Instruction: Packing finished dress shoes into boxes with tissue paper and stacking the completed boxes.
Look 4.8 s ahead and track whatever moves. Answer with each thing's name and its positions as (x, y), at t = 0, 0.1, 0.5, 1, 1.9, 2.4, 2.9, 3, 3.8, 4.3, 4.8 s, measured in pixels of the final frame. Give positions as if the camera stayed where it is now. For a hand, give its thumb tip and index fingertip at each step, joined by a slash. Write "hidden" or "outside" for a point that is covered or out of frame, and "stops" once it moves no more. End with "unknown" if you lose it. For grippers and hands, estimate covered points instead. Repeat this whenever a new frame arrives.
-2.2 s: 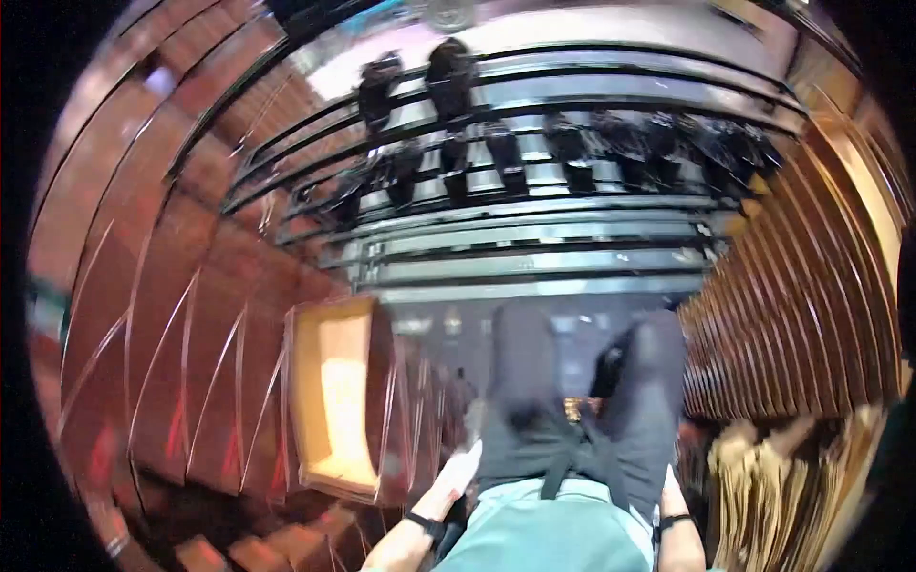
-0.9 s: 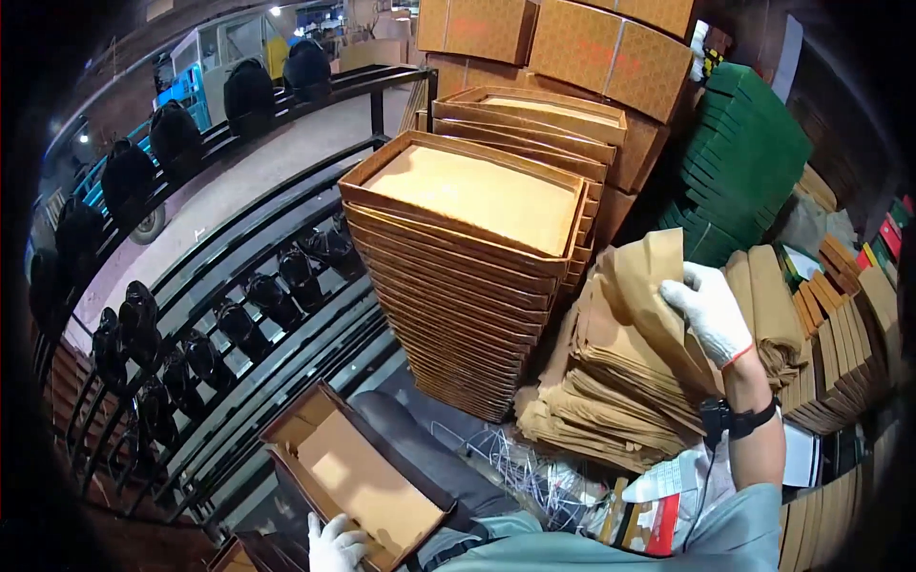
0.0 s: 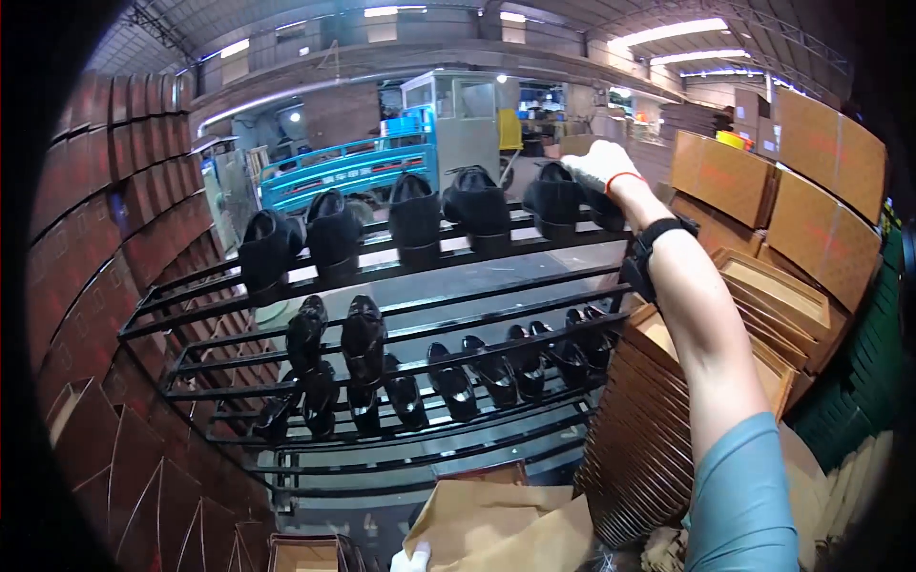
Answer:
dark brown shoe box: (487, 476) (487, 476) (487, 476) (487, 476) (503, 545) (507, 546) (522, 543) (522, 543) (523, 548) (532, 547) (532, 481)
orange patterned box lid: (716, 357) (716, 357) (716, 357) (716, 357) (716, 357) (716, 357) (716, 357) (716, 357) (716, 357) (727, 278) (549, 564)
tan tissue paper sheet: (498, 529) (481, 528) (463, 545) (422, 557) (500, 544) (505, 540) (519, 543) (519, 542) (501, 540) outside hidden
black suede lace-up shoe: (554, 197) (551, 203) (580, 231) (497, 533) hidden hidden hidden hidden hidden hidden hidden
black suede lace-up shoe: (604, 209) (599, 213) (629, 226) (568, 497) (593, 491) (597, 470) (601, 476) (599, 476) (548, 552) (559, 546) hidden
left hand: (424, 543)/(432, 561) (405, 547)/(418, 570) (372, 538)/(399, 541) (357, 540)/(395, 539) outside outside outside outside outside (544, 536)/(540, 504) outside
right hand: (567, 163)/(588, 157) (564, 181)/(584, 174) (631, 219)/(626, 202) (569, 558)/(581, 544) (629, 502)/(601, 491) (639, 484)/(608, 469) (641, 488)/(611, 475) (640, 486)/(611, 474) (547, 514)/(527, 491) (749, 347)/(757, 326) outside/(598, 537)

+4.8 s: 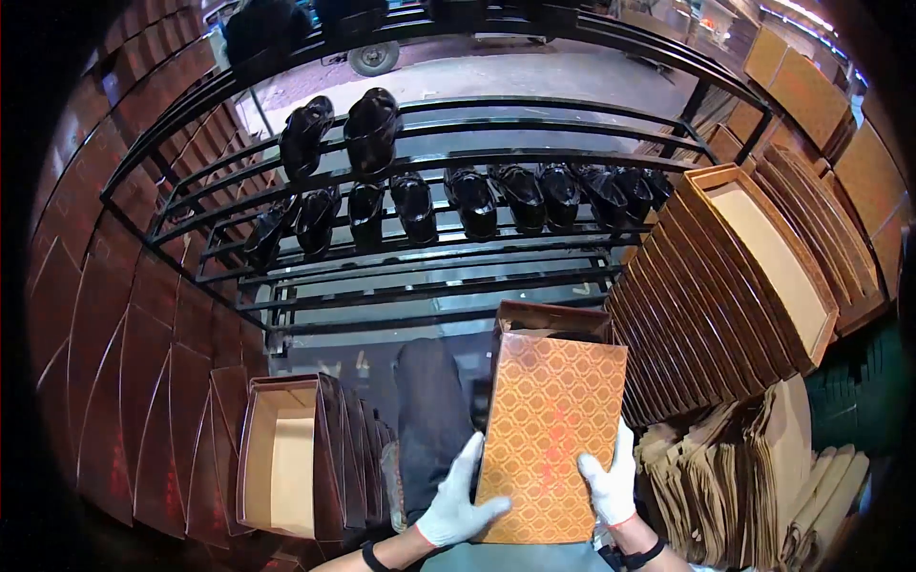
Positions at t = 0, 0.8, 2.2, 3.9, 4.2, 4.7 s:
dark brown shoe box: (551, 326) (556, 316) (544, 341) (641, 65) (681, 51) (680, 42)
orange patterned box lid: (551, 436) (547, 418) (542, 436) (738, 143) (669, 1) (679, 1)
left hand: (511, 502)/(477, 438) (490, 352)/(504, 317) (497, 382)/(499, 341) (679, 258)/(615, 121) (660, 11)/outside (435, 384)/(401, 339)
right hand: (581, 459)/(609, 415) (610, 376)/(606, 320) (601, 374)/(597, 349) (796, 275)/(776, 229) (756, 47)/(722, 42) (690, 123)/(702, 119)

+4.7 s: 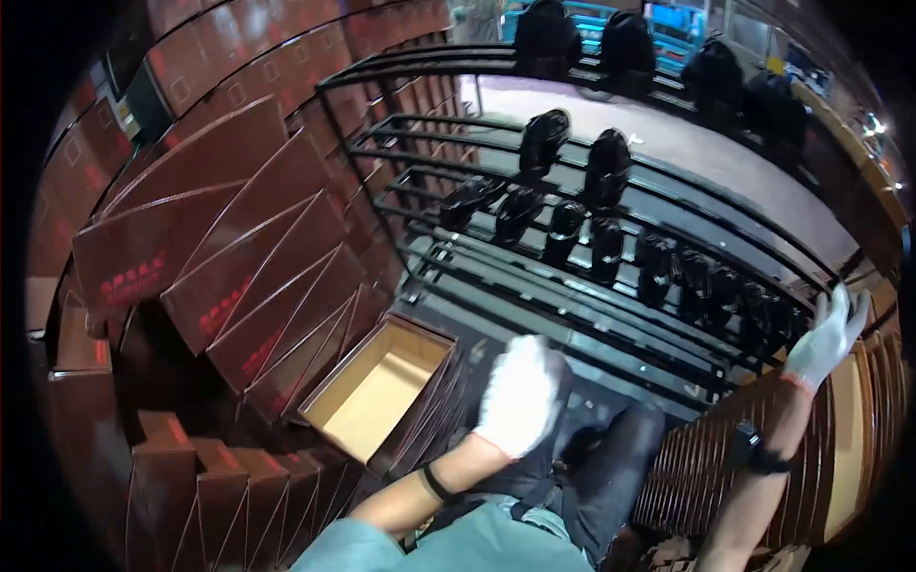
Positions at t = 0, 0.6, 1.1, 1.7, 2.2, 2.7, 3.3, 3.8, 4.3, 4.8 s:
dark brown shoe box: (379, 389) (410, 324) (581, 455) (609, 455) hidden hidden (586, 449) (604, 444) (617, 451) (618, 453)
orange patterned box lid: (847, 436) (847, 436) (847, 436) (847, 436) (847, 436) (847, 436) (847, 436) (847, 436) (847, 436) (874, 383)
tan tissue paper sheet: hidden hidden hidden outside (619, 443) (560, 426) (589, 440) (599, 447) (592, 443) (588, 454)
black suede lace-up shoe: (711, 79) (711, 79) (711, 79) (711, 79) (711, 79) (751, 152) hidden hidden hidden hidden
black suede lace-up shoe: (774, 112) (774, 112) (774, 112) (774, 112) (771, 125) (813, 169) (685, 464) (700, 454) (630, 458) (630, 458)
left hand: (555, 401)/(552, 351) (382, 394)/(402, 383) (526, 418)/(532, 423) outside/(695, 552) (542, 420)/(546, 416) (498, 404)/(507, 406) (607, 483)/(598, 454) (580, 556)/(598, 518) (606, 467)/(634, 434) (582, 455)/(599, 413)
right hand: (845, 287)/(855, 286) (654, 476)/(658, 458) outside (757, 557)/(747, 562) (736, 54)/(763, 77) (812, 207)/(812, 206) (694, 513)/(707, 467) (709, 503)/(710, 473) (713, 436)/(728, 397) unknown

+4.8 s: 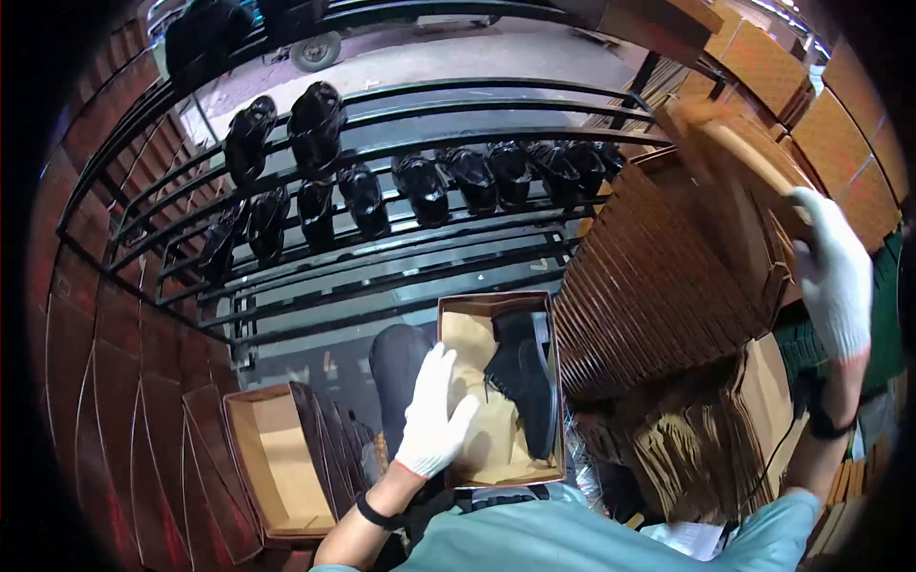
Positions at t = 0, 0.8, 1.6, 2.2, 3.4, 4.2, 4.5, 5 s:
dark brown shoe box: (501, 389) (514, 299) (421, 309) outside hidden outside stops
dark brown shoe box: (282, 460) (282, 460) (282, 460) (282, 460) (247, 420) (495, 392) (475, 387) hidden
orange patterned box lid: (744, 164) (515, 406) (487, 379) hidden hidden hidden hidden hidden
orange patterned box lid: (687, 193) (687, 193) (687, 193) (687, 193) (730, 201) stops
tan tissue paper sheet: hidden hidden hidden hidden hidden (754, 423) (642, 418) (483, 354)
black suede lace-up shoe: (208, 36) (208, 36) (208, 36) (208, 36) (208, 36) (208, 36) (208, 36) (243, 25)
black suede lace-up shoe: (293, 14) (293, 14) (293, 14) (293, 14) (293, 14) (293, 14) (293, 14) (317, 12)
left hand: (476, 404)/(458, 358) (475, 458)/(436, 409) (434, 322)/(431, 307) unknown
right hand: (811, 245)/(800, 194) (552, 442)/(572, 389) (530, 384)/(556, 323) unknown

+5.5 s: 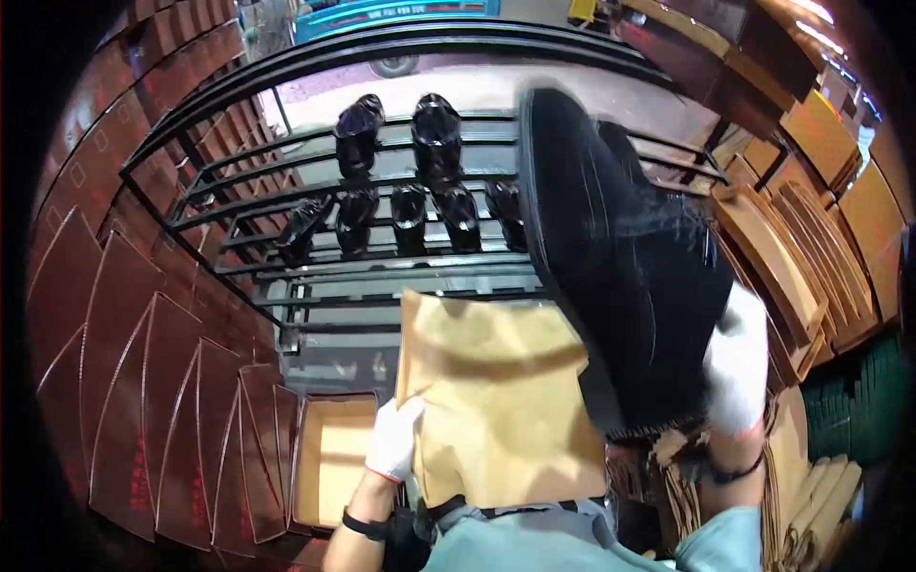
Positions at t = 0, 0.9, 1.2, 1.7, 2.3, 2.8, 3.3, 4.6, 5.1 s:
dark brown shoe box: hidden (558, 408) (588, 411) (572, 414) (558, 417) (594, 328) (583, 348) outside outside
orange patterned box lid: (773, 265) (773, 265) (773, 265) (788, 240) (655, 407) (578, 427) (578, 414) hidden hidden
tan tissue paper sheet: (498, 400) (549, 413) (545, 424) (548, 451) (547, 423) hidden hidden hidden hidden
black suede lace-up shoe: (666, 214) (626, 364) (626, 422) (616, 394) (616, 394) hidden hidden hidden hidden
left hand: (420, 402)/(432, 392) (575, 507)/(576, 474) (577, 493)/(589, 474) (558, 400)/(557, 361) (525, 486)/(497, 435) (543, 344)/(540, 319) (542, 370)/(538, 344) (691, 82)/(708, 32) (378, 473)/(362, 462)
right hand: (681, 316)/(667, 276) (692, 402)/(676, 384) (575, 398)/(559, 378) (821, 320)/(832, 275) (708, 452)/(699, 442) (631, 372)/(638, 320) (621, 375)/(621, 351) (825, 74)/(826, 64) (790, 454)/(794, 454)

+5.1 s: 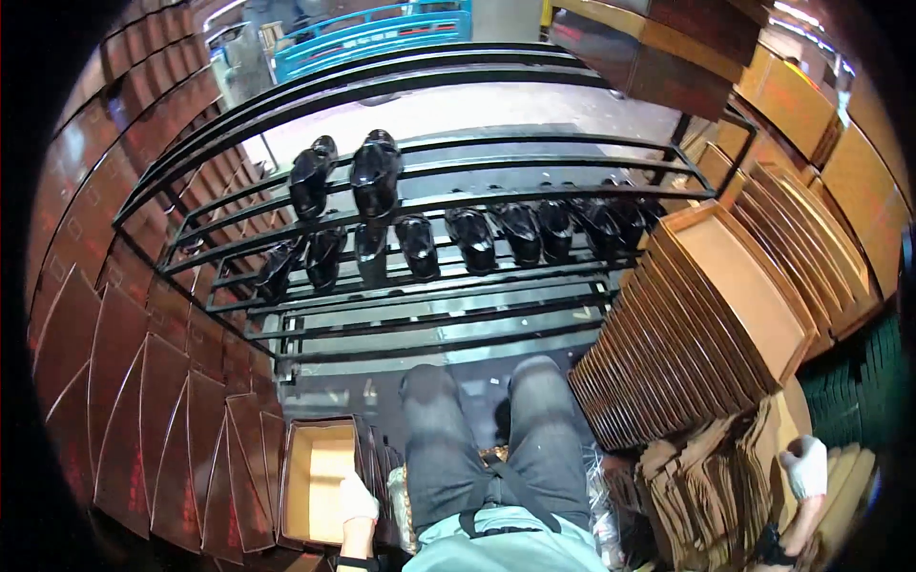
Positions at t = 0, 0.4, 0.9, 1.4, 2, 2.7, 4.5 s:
dark brown shoe box: (321, 482) (310, 445) (505, 432) (457, 376) (457, 376) (457, 376) (498, 434)
orange patterned box lid: (740, 286) (740, 286) (740, 286) (740, 286) (740, 286) (740, 286) (588, 419)
tan tissue paper sheet: (784, 436) (783, 435) (773, 469) (556, 428) (485, 416) (490, 435) (498, 437)
black patent leather shoe: (312, 177) (312, 177) (312, 177) (312, 177) (318, 174) (490, 438) hidden
black patent leather shoe: (375, 173) (375, 173) (375, 173) (375, 173) (368, 163) (595, 413) hidden
left hand: (367, 492)/(353, 482) (374, 486)/(371, 467) (460, 444)/(476, 429) (486, 428)/(485, 417) (447, 436)/(441, 429) (452, 446)/(458, 432) (484, 500)/(457, 454)
right hand: (787, 456)/(792, 455) (774, 463)/(775, 466) (802, 420)/(790, 419) (495, 239)/(507, 202) (325, 172)/(343, 172) (597, 458)/(597, 424) (656, 458)/(654, 456)

